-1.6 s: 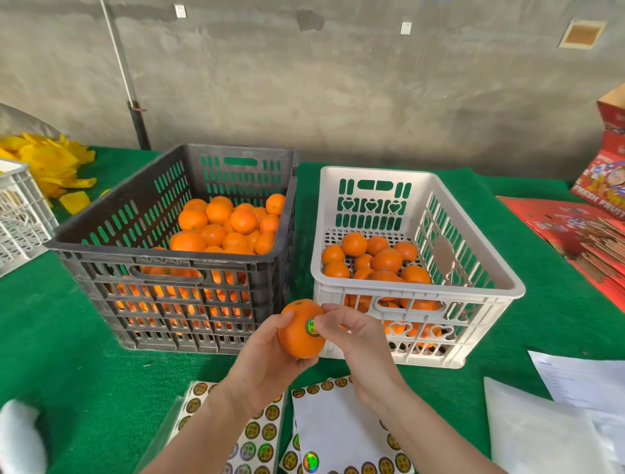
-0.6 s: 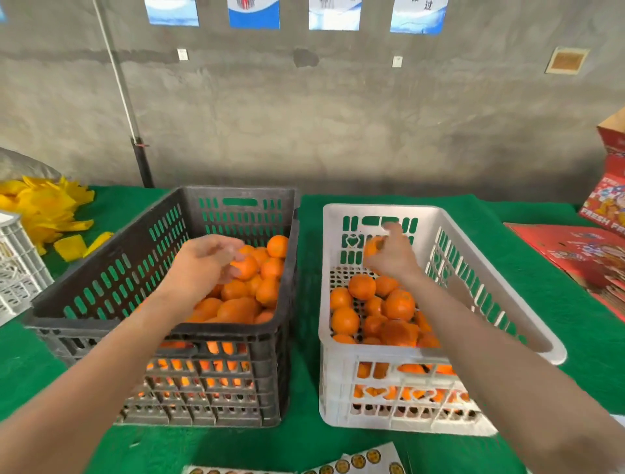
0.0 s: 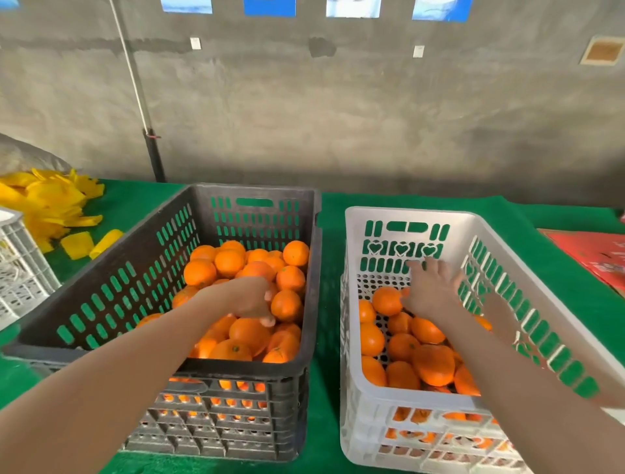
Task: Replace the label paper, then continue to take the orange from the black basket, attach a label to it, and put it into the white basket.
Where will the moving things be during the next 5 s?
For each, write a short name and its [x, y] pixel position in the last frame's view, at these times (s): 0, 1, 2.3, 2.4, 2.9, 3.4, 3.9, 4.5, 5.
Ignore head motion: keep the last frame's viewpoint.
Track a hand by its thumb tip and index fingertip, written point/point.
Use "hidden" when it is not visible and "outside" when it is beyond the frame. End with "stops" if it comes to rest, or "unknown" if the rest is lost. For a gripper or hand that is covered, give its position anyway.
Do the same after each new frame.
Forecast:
orange: hidden outside outside outside outside outside outside [430, 465] [403, 309]
round holographic sticker: hidden hidden hidden hidden hidden outside outside outside [420, 295]
left hand: [274, 322]/[271, 301] outside outside/[388, 470] outside/[388, 468] outside/[371, 443] outside/[413, 444] outside/[428, 437] [444, 455]/[436, 411] [372, 329]/[382, 313]
right hand: [409, 295]/[410, 261] outside outside outside outside outside outside outside/[445, 425] [413, 330]/[412, 292]

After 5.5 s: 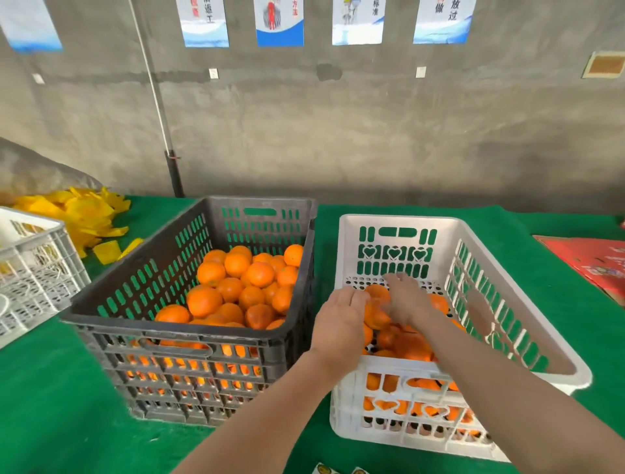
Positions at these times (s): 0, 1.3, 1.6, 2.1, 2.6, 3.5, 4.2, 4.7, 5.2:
orange: hidden [282, 358] [289, 416] [326, 445] [335, 442] [330, 430] [324, 408] [328, 409] [349, 452]
round holographic sticker: hidden hidden hidden hidden hidden [363, 471] [361, 455] [361, 465] hidden
left hand: [356, 318]/[366, 295] [285, 415]/[287, 329] [302, 440]/[299, 411] [335, 467]/[338, 432] [342, 455]/[346, 424] [333, 447]/[345, 414] [323, 423]/[340, 386] [328, 425]/[344, 386] [364, 461]/[367, 436]
right hand: [383, 306]/[386, 276] outside outside [355, 461]/[348, 449] [369, 466]/outside [364, 469]/[355, 459] [358, 451]/[351, 442] [357, 454]/[356, 454] outside/[360, 381]

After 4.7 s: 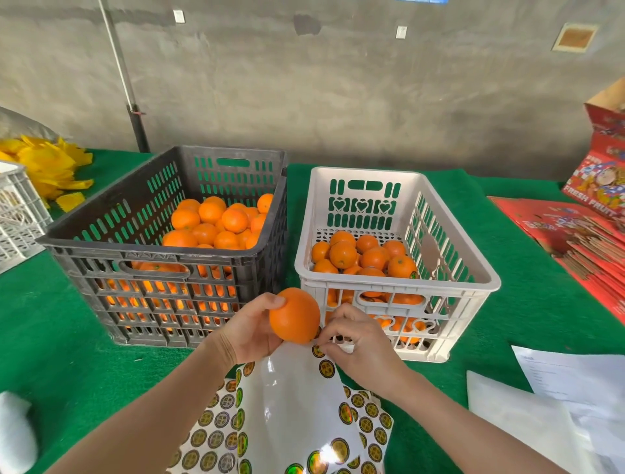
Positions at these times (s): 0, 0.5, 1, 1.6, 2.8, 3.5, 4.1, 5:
orange: [294, 315] [311, 349] [313, 303] [305, 283] [363, 236] [368, 236] stops
mostly used label sheet: [293, 410] [265, 420] [265, 420] [265, 420] [265, 420] [265, 420] [264, 430] [328, 407]
round holographic sticker: [318, 350] hidden hidden [315, 285] hidden hidden hidden hidden
left hand: [291, 311]/[309, 299] [321, 344]/[326, 339] [317, 301]/[328, 286] [301, 260]/[319, 265] [278, 221]/[265, 230] [278, 207]/[270, 193] [257, 357]/[255, 351] [306, 343]/[315, 343]
right hand: [316, 343]/[315, 343] [304, 369]/[320, 287] [303, 323]/[343, 248] [311, 274]/[312, 280] [362, 243]/[369, 211] [280, 396]/[306, 380] [284, 383]/[295, 377] [314, 343]/[323, 351]

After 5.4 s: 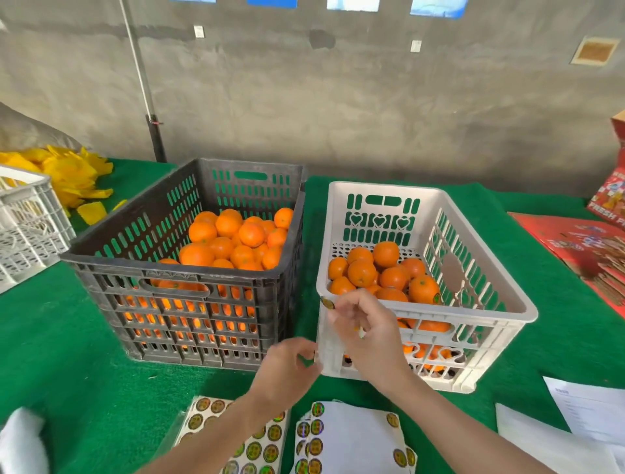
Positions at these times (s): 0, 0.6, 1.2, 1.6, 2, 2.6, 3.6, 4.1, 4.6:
orange: hidden hidden [243, 214] [275, 221] [301, 236] [375, 230] [430, 278] stops
mostly used label sheet: [359, 442] [359, 442] [359, 442] [359, 442] [359, 442] [359, 442] [359, 442] [373, 459] [376, 456]
round holographic sticker: [328, 303] [296, 244] [272, 199] [279, 221] [311, 239] [383, 227] hidden hidden hidden
left hand: [318, 359]/[320, 346] [222, 255]/[215, 246] [241, 207]/[251, 196] [265, 191]/[287, 200] [294, 209]/[311, 211] [283, 219]/[293, 217] [308, 341]/[319, 332] [318, 397]/[314, 381] [332, 389]/[331, 397]
right hand: [328, 309]/[331, 312] [251, 240]/[243, 206] [272, 218]/[271, 204] [281, 222]/[282, 226] [310, 232]/[316, 239] [368, 238]/[377, 205] [344, 412]/[340, 382] [358, 393]/[341, 366] [336, 393]/[334, 384]

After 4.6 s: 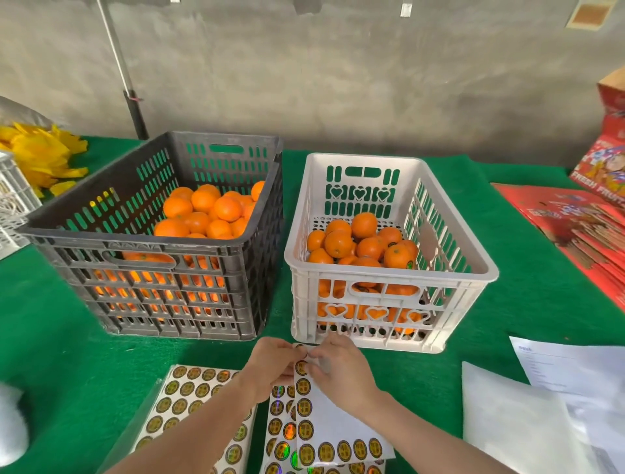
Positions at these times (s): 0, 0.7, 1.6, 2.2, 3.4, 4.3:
orange: hidden hidden [196, 248] [194, 166] [281, 216] [389, 236]
mostly used label sheet: [340, 410] [316, 392] hidden hidden hidden hidden
round holographic sticker: [302, 351] [273, 252] [248, 170] [230, 111] [289, 223] hidden
left hand: [304, 353]/[302, 361] [284, 320]/[285, 314] [198, 253]/[210, 232] [187, 144]/[225, 168] [288, 190]/[295, 204] [330, 231]/[335, 225]
right hand: [306, 357]/[306, 348] [281, 258]/[276, 255] [221, 197]/[218, 164] [183, 183]/[235, 115] [288, 206]/[320, 199] [381, 235]/[389, 226]

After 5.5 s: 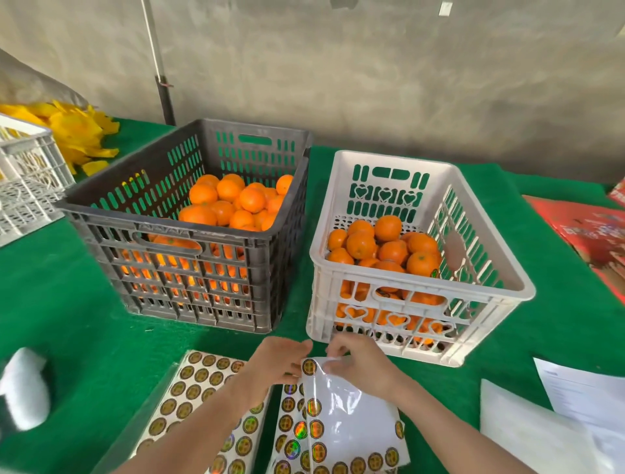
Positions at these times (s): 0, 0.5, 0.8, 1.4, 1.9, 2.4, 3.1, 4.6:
orange: hidden hidden hidden hidden hidden [218, 190] [269, 160] [399, 213]
mostly used label sheet: [353, 418] [346, 424] [344, 427] [343, 368] hidden hidden hidden hidden
round holographic sticker: [310, 366] [313, 362] [310, 367] [276, 235] [253, 144] [251, 139] [282, 151] hidden
left hand: [309, 348]/[309, 357] [320, 350]/[317, 358] [313, 360]/[322, 357] [274, 250]/[281, 247] [206, 196]/[199, 194] [227, 195]/[219, 188] [273, 144]/[289, 142] [331, 238]/[341, 227]
right hand: [320, 364]/[330, 361] [315, 355]/[322, 356] [313, 369]/[319, 375] [288, 176]/[295, 152] [250, 179]/[256, 134] [244, 178]/[248, 134] [282, 149]/[282, 158] [398, 217]/[406, 190]

